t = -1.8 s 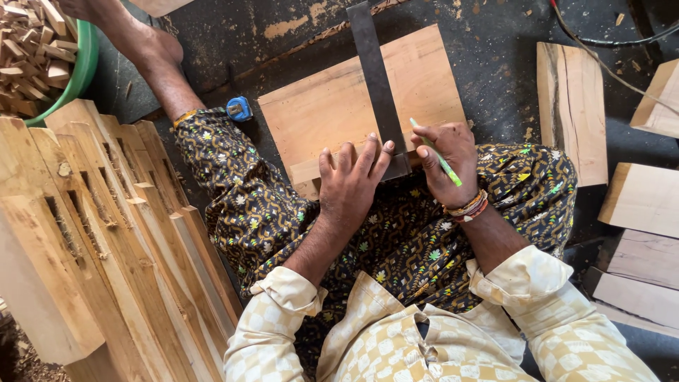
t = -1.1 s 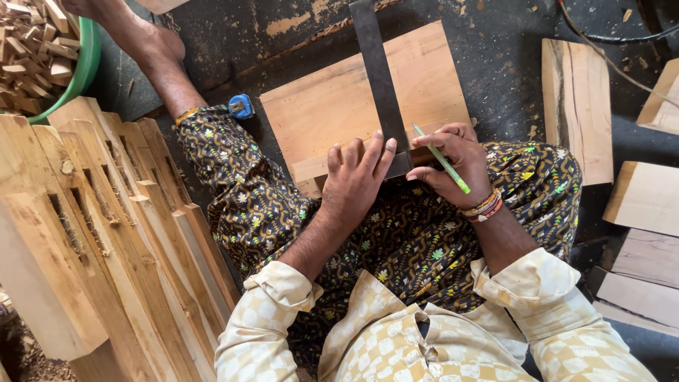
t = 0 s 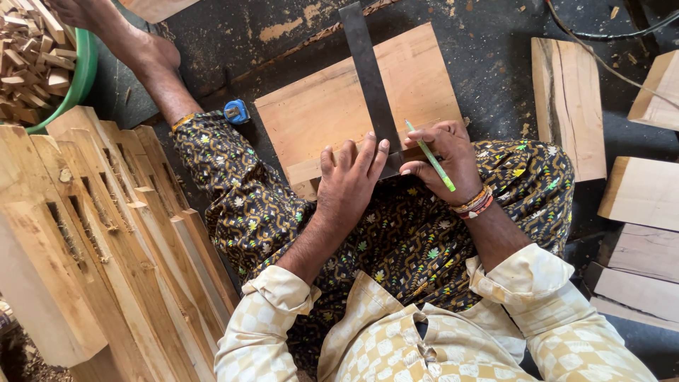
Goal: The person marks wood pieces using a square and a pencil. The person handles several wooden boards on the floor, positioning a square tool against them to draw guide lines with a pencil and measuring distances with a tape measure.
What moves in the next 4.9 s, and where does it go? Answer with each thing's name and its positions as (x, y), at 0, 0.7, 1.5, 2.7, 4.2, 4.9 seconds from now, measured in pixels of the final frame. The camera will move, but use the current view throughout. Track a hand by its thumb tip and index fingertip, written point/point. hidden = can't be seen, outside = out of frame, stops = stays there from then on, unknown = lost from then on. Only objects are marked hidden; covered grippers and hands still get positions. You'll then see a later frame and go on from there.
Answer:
black metal try square: (373, 93) (378, 90) (321, 130) (339, 114) (334, 110) (334, 108)
green pencil: (431, 157) (437, 151) (416, 144) (440, 161) (443, 149) (444, 148)
left hand: (370, 170)/(381, 141) (368, 169)/(383, 140) (329, 183)/(317, 173) (398, 170)/(395, 143) (396, 163)/(393, 148) (397, 163)/(394, 147)
right hand: (399, 171)/(408, 135) (416, 145)/(415, 134) (400, 149)/(407, 126) (415, 169)/(423, 160) (414, 168)/(425, 151) (415, 168)/(426, 149)

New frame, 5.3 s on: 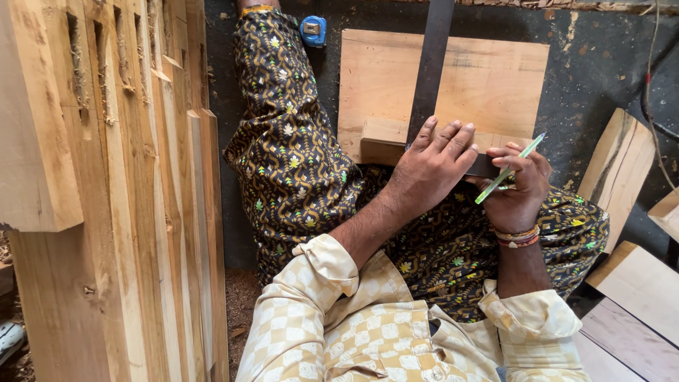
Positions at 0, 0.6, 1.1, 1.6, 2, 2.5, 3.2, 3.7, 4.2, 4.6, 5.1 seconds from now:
black metal try square: (430, 76) (435, 65) (432, 70) (424, 70) (424, 69) (421, 66) (424, 68) (411, 85) (437, 111) (442, 155) (504, 93)
green pencil: (510, 169) (421, 125) (507, 104) (519, 152) (519, 151) (499, 131) (500, 80) (530, 123) (523, 125) (558, 142) (535, 156)
small thick wooden board: (446, 149) (450, 148) (441, 140) (449, 143) (448, 141) (441, 139) (435, 141) (441, 144) (439, 139) (435, 124) (435, 126)
left hand: (462, 162)/(467, 145) (464, 162)/(470, 153) (464, 156)/(471, 137) (460, 154)/(463, 138) (458, 154)/(463, 137) (449, 152)/(459, 136) (456, 158)/(461, 140) (427, 163)/(444, 146) (361, 123)/(363, 104) (386, 123)/(410, 121) (397, 152)/(408, 109)
right hand: (465, 176)/(496, 162) (404, 132)/(406, 132) (483, 104)/(481, 94) (475, 171)/(499, 154) (476, 171)/(502, 156) (482, 140)/(474, 112) (478, 89)/(475, 75) (493, 160)/(505, 135) (472, 154)/(503, 122) (524, 152)/(525, 155) (516, 150)/(524, 146)

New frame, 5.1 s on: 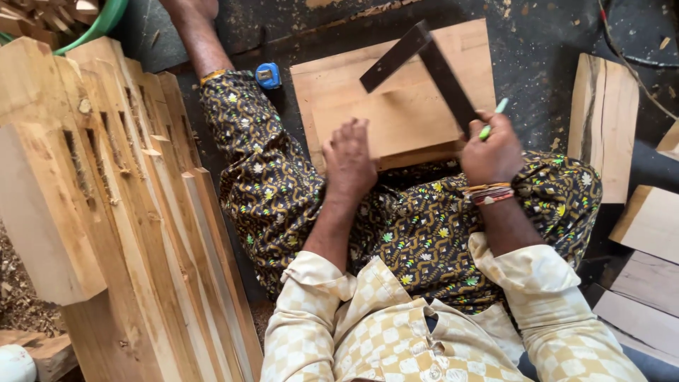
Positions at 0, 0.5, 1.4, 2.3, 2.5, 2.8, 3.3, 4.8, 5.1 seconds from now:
black metal try square: (440, 72) (418, 107) (383, 105) (390, 101) (390, 102) (390, 102) (389, 104) stops
green pencil: (493, 119) (453, 142) (451, 84) (457, 69) (448, 66) (436, 59) (405, 58) (430, 80) (421, 86)
small thick wooden board: (393, 123) (389, 116) (364, 98) stops
left hand: (369, 157)/(362, 118) (378, 95)/(365, 63) (346, 76)/(329, 60) (350, 69)/(344, 41) (350, 70)/(343, 41) (351, 70)/(343, 42) (350, 70)/(342, 44) (350, 70)/(335, 49) (350, 69)/(335, 48)
right hand: (473, 120)/(480, 113) (421, 165)/(442, 134) (428, 113)/(438, 79) (452, 72)/(455, 56) (445, 65)/(444, 51) (430, 59)/(429, 46) (401, 62)/(399, 46) (420, 75)/(421, 77) (410, 84)/(412, 84)

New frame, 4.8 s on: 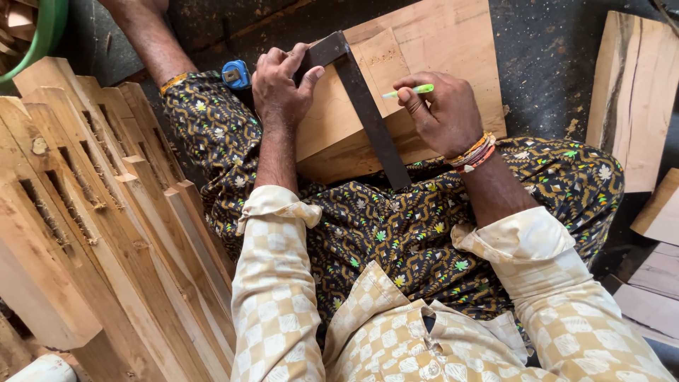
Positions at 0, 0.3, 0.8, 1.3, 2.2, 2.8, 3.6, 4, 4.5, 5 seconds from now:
black metal try square: (367, 106) (366, 106) (364, 101) (285, 81) (351, 92) (349, 93) (347, 91) (347, 90) (347, 89) (344, 79)
green pencil: (410, 91) (399, 97) (443, 58) (401, 26) (407, 109) (419, 97) (424, 94) (423, 93) (424, 94) (338, 131)
small thick wooden board: (342, 100) (340, 100) (344, 98) (340, 103) (360, 119) (371, 110) (372, 107) (372, 106) stops
left hand: (323, 70)/(303, 47) (323, 69)/(303, 46) (314, 68)/(292, 50) (314, 157)/(313, 156) (404, 143)/(413, 139) (410, 167)/(410, 161) (402, 147)/(404, 128) (402, 146)/(405, 128) (403, 146)/(404, 129) (404, 146)/(408, 137)
right hand: (396, 88)/(399, 86) (386, 97)/(390, 93) (430, 67)/(421, 52) (379, 73)/(384, 29) (405, 170)/(395, 119) (428, 148)/(413, 124) (426, 146)/(421, 120) (427, 146)/(423, 122) (427, 148)/(424, 121) (331, 127)/(333, 132)

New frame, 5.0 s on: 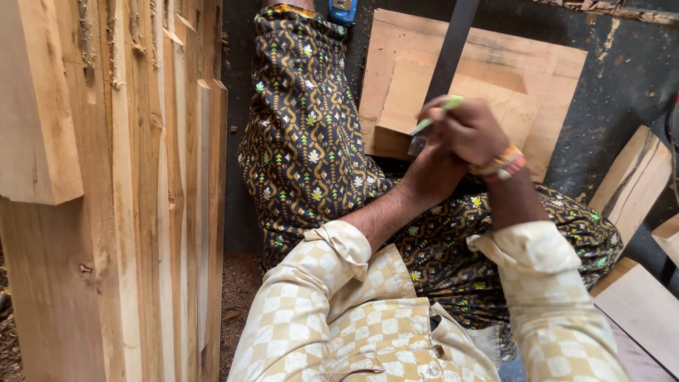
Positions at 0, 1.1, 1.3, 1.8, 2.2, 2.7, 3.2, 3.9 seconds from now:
black metal try square: (442, 79) (433, 87) (432, 89) (432, 87) (434, 87) (439, 69) (431, 84) (554, 175)
green pencil: (436, 116) (505, 136) (506, 138) (504, 138) (504, 137) (415, 110) (483, 46) (589, 124)
small thick wooden board: (458, 109) (458, 111) (459, 113) (459, 113) (459, 113) (462, 110) (454, 109) (474, 112)
left hand: (460, 164)/(467, 158) (454, 161)/(464, 147) (453, 162)/(464, 147) (451, 161)/(463, 148) (453, 162)/(464, 148) (456, 163)/(464, 156) (452, 162)/(465, 145) (481, 137)/(490, 105)
right hand: (436, 108)/(426, 115) (475, 176)/(491, 150) (474, 177)/(491, 154) (473, 178)/(489, 155) (475, 177)/(490, 154) (411, 103)/(409, 110) (470, 61)/(468, 51) (555, 155)/(565, 167)

